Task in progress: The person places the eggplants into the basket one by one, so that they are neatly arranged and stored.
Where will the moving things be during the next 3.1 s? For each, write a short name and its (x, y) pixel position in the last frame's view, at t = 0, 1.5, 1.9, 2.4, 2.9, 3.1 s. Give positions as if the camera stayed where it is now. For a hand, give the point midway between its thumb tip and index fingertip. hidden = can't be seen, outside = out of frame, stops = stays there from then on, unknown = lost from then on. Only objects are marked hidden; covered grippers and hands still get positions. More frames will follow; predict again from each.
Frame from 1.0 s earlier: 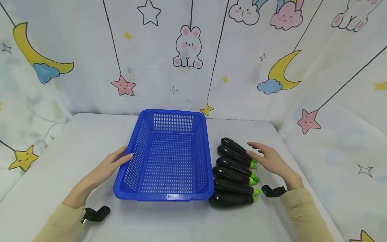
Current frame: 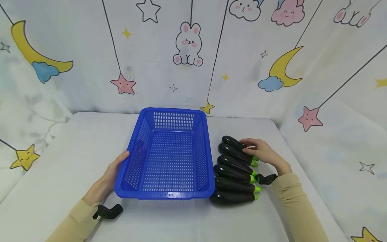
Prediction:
dark purple eggplant: (238, 145) (238, 142) (237, 140) (235, 137) (220, 124) (208, 122)
right hand: (243, 146) (246, 145) (246, 142) (243, 139) (229, 125) (218, 122)

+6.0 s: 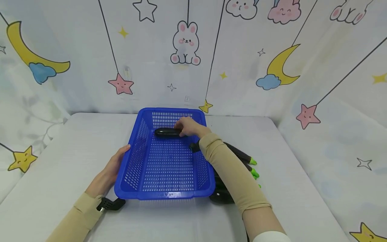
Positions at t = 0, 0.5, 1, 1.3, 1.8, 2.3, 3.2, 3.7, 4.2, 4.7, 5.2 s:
right hand: (178, 132) (178, 129) (180, 128) (179, 129) (178, 129) (177, 129) (175, 124) (179, 122) (190, 118) (205, 120) (221, 132)

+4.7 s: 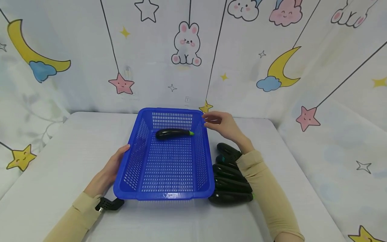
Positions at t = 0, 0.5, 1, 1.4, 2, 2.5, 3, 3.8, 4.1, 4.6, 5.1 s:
right hand: (206, 121) (221, 133) (234, 143) (235, 147) (234, 152) (233, 151) (233, 151) (234, 150) (233, 150) (234, 148) (235, 146)

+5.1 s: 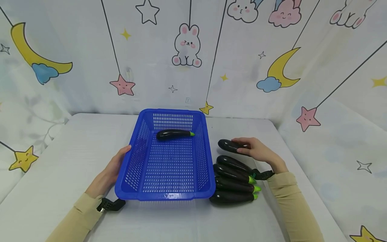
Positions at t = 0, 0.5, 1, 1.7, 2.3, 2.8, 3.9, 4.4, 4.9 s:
dark purple eggplant: (235, 147) (235, 143) (234, 142) (229, 144) (227, 144) (226, 143) (201, 129) (182, 126) (170, 130)
right hand: (236, 146) (237, 142) (235, 142) (231, 143) (229, 144) (227, 142) (203, 128) (184, 124) (170, 128)

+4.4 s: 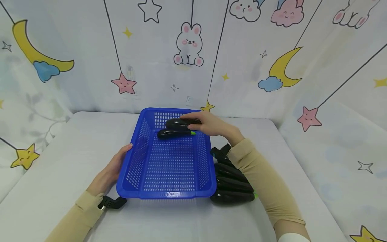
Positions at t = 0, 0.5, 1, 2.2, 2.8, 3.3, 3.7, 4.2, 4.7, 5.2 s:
dark purple eggplant: (183, 125) (171, 129) (168, 130) (173, 141) stops
right hand: (185, 123) (171, 127) (167, 128) (171, 139) (171, 138) (173, 138) (175, 137) (176, 135) (177, 135) (174, 131)

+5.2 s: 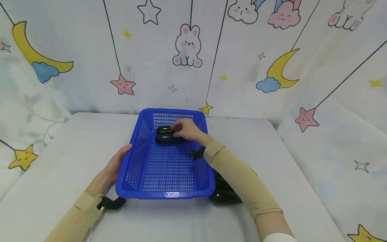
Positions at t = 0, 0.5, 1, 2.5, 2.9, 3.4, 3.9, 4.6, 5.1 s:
right hand: (173, 132) (173, 128) (189, 133) (238, 149) (238, 155) (238, 161) stops

